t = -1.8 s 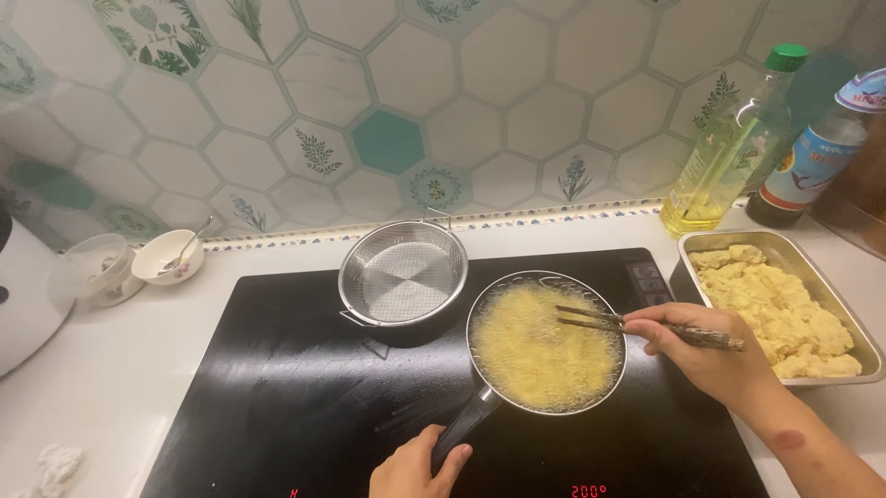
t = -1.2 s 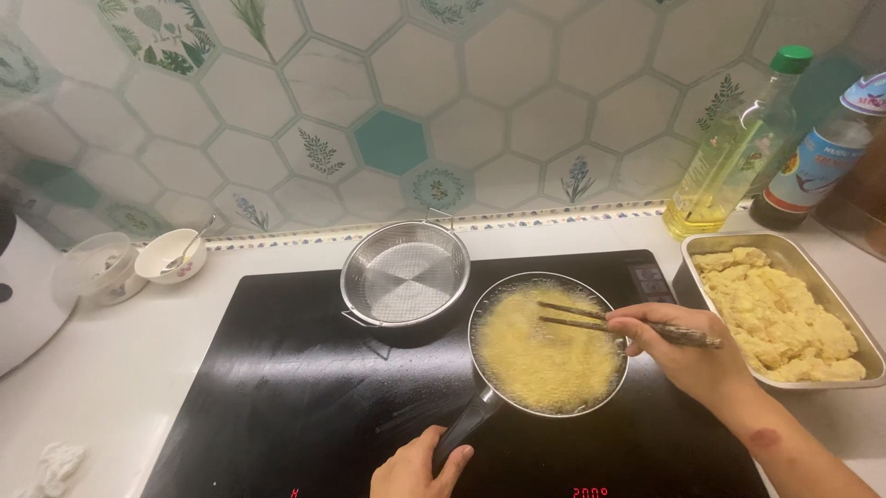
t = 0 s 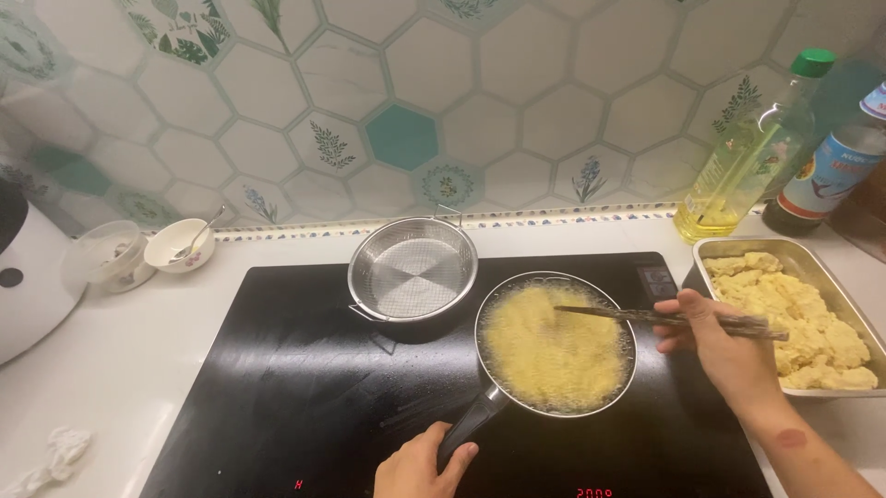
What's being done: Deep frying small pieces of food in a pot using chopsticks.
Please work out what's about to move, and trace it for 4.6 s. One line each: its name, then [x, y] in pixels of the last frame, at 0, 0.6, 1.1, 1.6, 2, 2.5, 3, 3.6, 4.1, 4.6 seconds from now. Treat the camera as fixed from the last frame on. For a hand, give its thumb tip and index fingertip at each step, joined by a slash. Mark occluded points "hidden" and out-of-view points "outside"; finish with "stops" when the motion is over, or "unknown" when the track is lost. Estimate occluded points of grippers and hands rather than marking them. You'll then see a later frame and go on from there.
pair of dark chopsticks: [670, 321] [624, 348] [598, 352] [616, 338] [607, 348] [588, 353] [596, 348] [595, 338] [608, 330] [632, 333]
small frying pan with black handle: [555, 344] [553, 344] [547, 338] [538, 334] [543, 345] stops
right hand: [689, 295]/[663, 310] [611, 354]/[605, 342] [581, 358]/[579, 342] [617, 331]/[613, 326] [595, 346]/[598, 336] [572, 357]/[570, 343] [581, 340]/[579, 338] [590, 329]/[581, 326] [605, 316]/[596, 319] [629, 319]/[617, 323]

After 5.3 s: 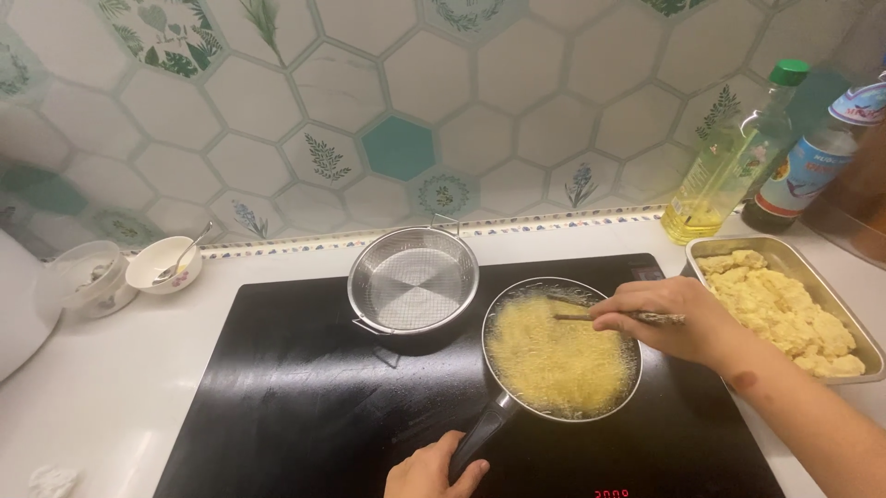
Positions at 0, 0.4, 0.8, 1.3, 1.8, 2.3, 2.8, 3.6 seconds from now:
pair of dark chopsticks: [620, 318] [644, 276] [651, 272] [635, 288] [660, 299] [693, 314] [669, 343] [680, 347]
right hand: [600, 327]/[591, 312] [643, 251]/[631, 269] [662, 242]/[646, 263] [632, 283]/[621, 284] [653, 282]/[645, 288] [680, 293]/[678, 304] [659, 323]/[653, 329] [669, 321]/[664, 337]

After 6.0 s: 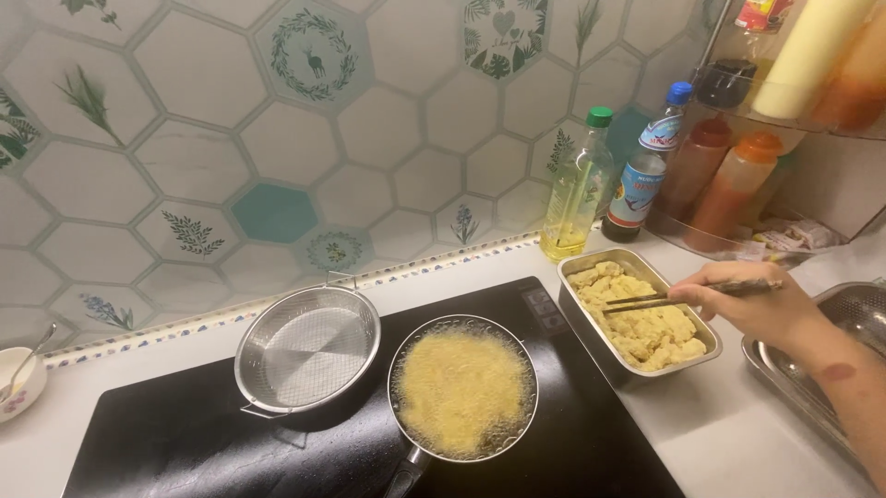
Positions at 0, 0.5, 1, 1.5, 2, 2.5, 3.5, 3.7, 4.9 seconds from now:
pair of dark chopsticks: [692, 296] [707, 275] [709, 258] [561, 377] [577, 375] [588, 365] [524, 416] [512, 437] [492, 453]
small battered food piece: hidden [606, 305] [598, 272] [488, 433] [494, 438] hidden hidden hidden hidden
right hand: [681, 295]/[675, 294] [725, 236]/[711, 265] [763, 232]/[726, 262] [548, 361]/[560, 374] [562, 356]/[568, 372] [565, 343]/[573, 363] [520, 415]/[513, 409] [502, 452]/[500, 439] [476, 484]/[475, 458]

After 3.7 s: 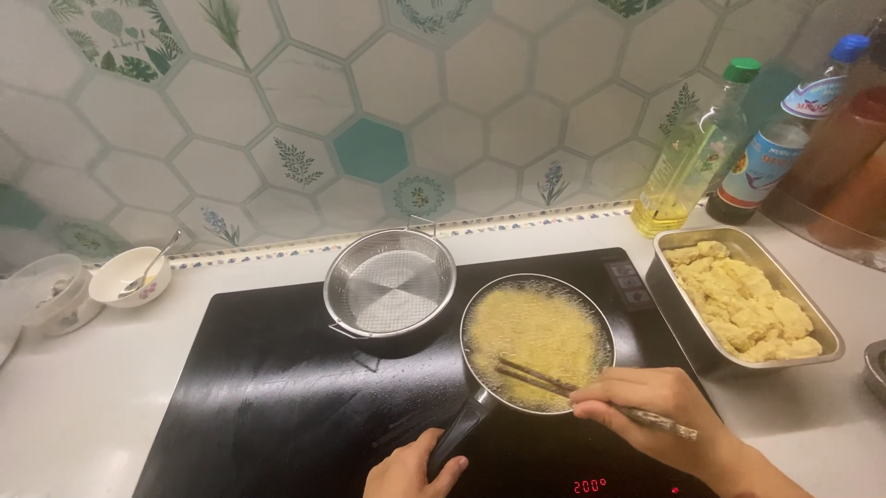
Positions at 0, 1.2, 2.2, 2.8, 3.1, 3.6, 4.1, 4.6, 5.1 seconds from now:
pair of dark chopsticks: [595, 400] [570, 411] [589, 358] [585, 373] [573, 348] [584, 346] [591, 332] [635, 311] [684, 338]
right hand: [582, 412]/[580, 400] [550, 437]/[551, 413] [604, 338]/[585, 350] [569, 366]/[570, 366] [570, 342]/[564, 341] [580, 335]/[573, 342] [594, 320]/[585, 325] [629, 308]/[622, 302] [680, 334]/[670, 324]

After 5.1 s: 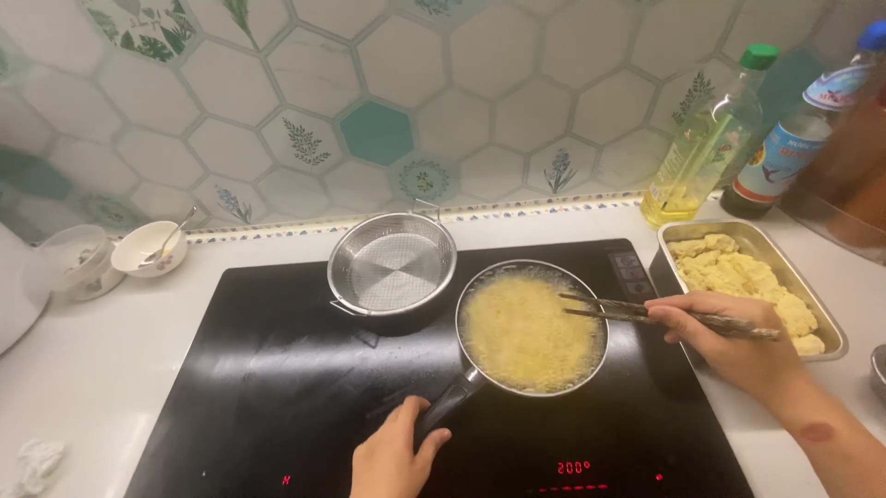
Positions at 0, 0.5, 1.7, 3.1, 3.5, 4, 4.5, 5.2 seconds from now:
pair of dark chopsticks: [669, 318] [671, 328] [693, 324] [691, 308] [660, 316] [633, 313] [591, 301] [587, 310]
right hand: [664, 314]/[655, 304] [659, 326]/[652, 319] [671, 303]/[671, 315] [670, 294]/[671, 299] [647, 313]/[642, 312] [621, 315]/[617, 310] [592, 302]/[581, 296] [582, 310]/[573, 306]

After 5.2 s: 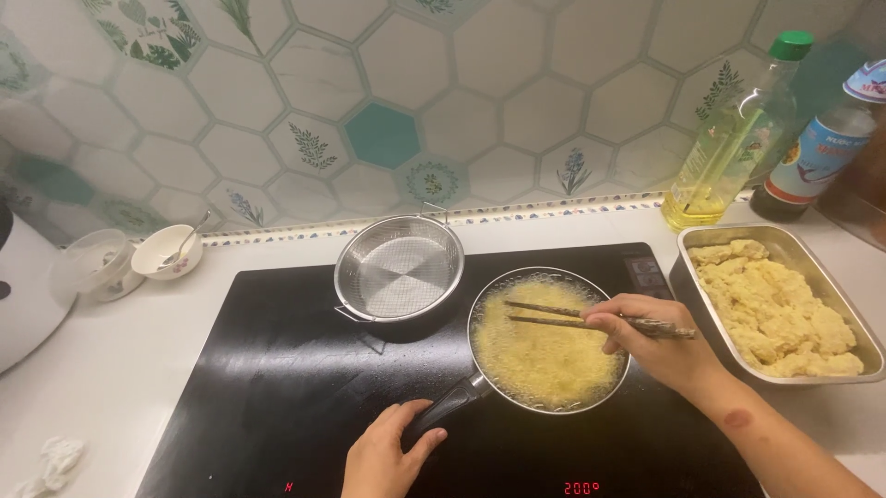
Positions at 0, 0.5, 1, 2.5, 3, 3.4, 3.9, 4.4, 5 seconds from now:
pair of dark chopsticks: [601, 322] [617, 349] [648, 349] [689, 329] [684, 336] [635, 368] [671, 327] [687, 333] [696, 330]
right hand: [596, 322]/[587, 317] [610, 342]/[602, 342] [635, 332]/[631, 336] [692, 308]/[675, 322] [678, 316]/[667, 333] [611, 378]/[612, 363] [689, 302]/[665, 317] [681, 320]/[665, 321] [700, 321]/[685, 321]

